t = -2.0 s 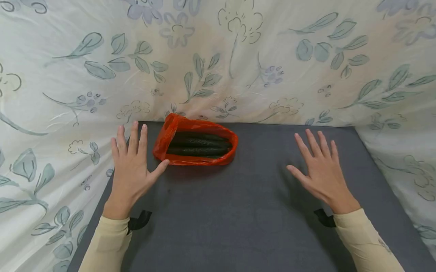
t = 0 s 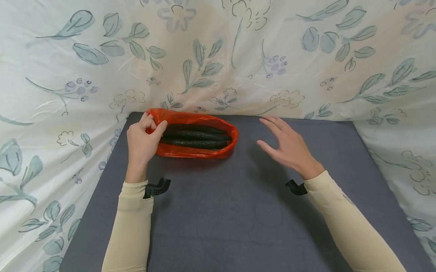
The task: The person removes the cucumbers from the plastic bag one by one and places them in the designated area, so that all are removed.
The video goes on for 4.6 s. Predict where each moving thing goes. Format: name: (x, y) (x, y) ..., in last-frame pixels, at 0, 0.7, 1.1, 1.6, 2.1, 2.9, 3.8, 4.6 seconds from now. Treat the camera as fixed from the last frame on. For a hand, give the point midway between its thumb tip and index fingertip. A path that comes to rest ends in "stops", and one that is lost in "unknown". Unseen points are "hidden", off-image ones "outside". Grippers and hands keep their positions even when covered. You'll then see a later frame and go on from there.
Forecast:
left hand: (161, 129) (165, 119) (163, 118) (161, 120) (163, 119) (165, 120) (164, 115) (163, 115)
right hand: (261, 131) (234, 129) (218, 132) (210, 141) (209, 145) (207, 146) (214, 133) (226, 127)

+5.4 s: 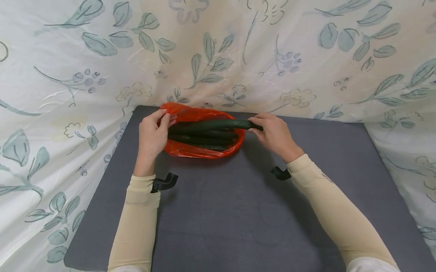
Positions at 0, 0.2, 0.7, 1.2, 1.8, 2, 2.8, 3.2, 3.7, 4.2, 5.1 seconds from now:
dark green cucumber: (221, 124) (225, 124) (238, 121) (253, 120) (266, 122) (271, 122) (283, 126) (282, 130) (282, 133) (281, 135) (281, 137)
right hand: (250, 126) (254, 125) (265, 124) (279, 124) (295, 127) (299, 127) (309, 130) (306, 132) (305, 134) (304, 137) (302, 139)

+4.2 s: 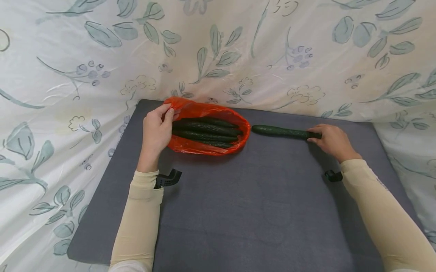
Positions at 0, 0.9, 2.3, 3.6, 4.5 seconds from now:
left hand: (176, 105) (176, 105) (179, 108) (176, 115) (177, 113)
right hand: (311, 136) (309, 137) (299, 126) (275, 119) (252, 118)

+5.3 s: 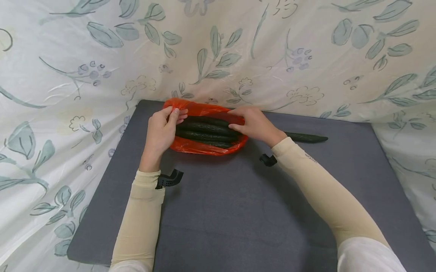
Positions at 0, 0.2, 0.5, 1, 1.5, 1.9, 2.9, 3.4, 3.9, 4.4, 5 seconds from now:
dark green cucumber: (208, 128) (208, 128) (208, 128) (206, 128) (206, 129) (205, 129) (206, 122) (210, 120) (214, 116) (220, 118) (232, 118)
right hand: (230, 120) (226, 122) (221, 124) (218, 129) (217, 132) (217, 130) (219, 124) (228, 122) (233, 118) (246, 121) (261, 121)

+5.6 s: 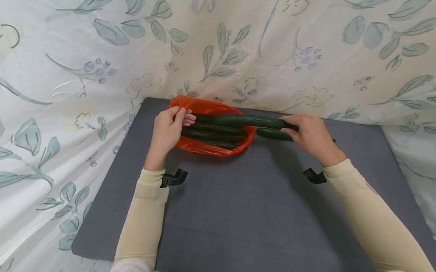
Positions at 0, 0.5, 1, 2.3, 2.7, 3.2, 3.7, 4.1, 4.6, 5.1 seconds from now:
dark green cucumber: (255, 121) (275, 121) (299, 128) (299, 142) (298, 145) (299, 145) (297, 143) (297, 144) (309, 147) (309, 147)
right hand: (283, 126) (299, 129) (316, 134) (318, 148) (316, 150) (317, 151) (318, 151) (320, 150) (309, 137) (285, 126)

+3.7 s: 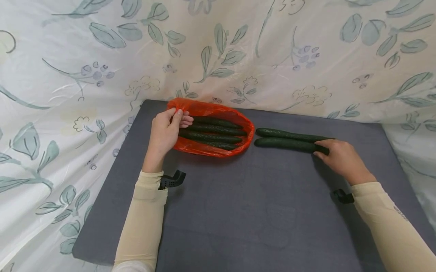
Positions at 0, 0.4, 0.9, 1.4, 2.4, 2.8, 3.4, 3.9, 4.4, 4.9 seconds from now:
dark green cucumber: (294, 144) (293, 145) (302, 148) stops
right hand: (318, 151) (320, 149) (309, 137) (284, 126) (247, 120) (236, 124) (224, 138) (222, 148) stops

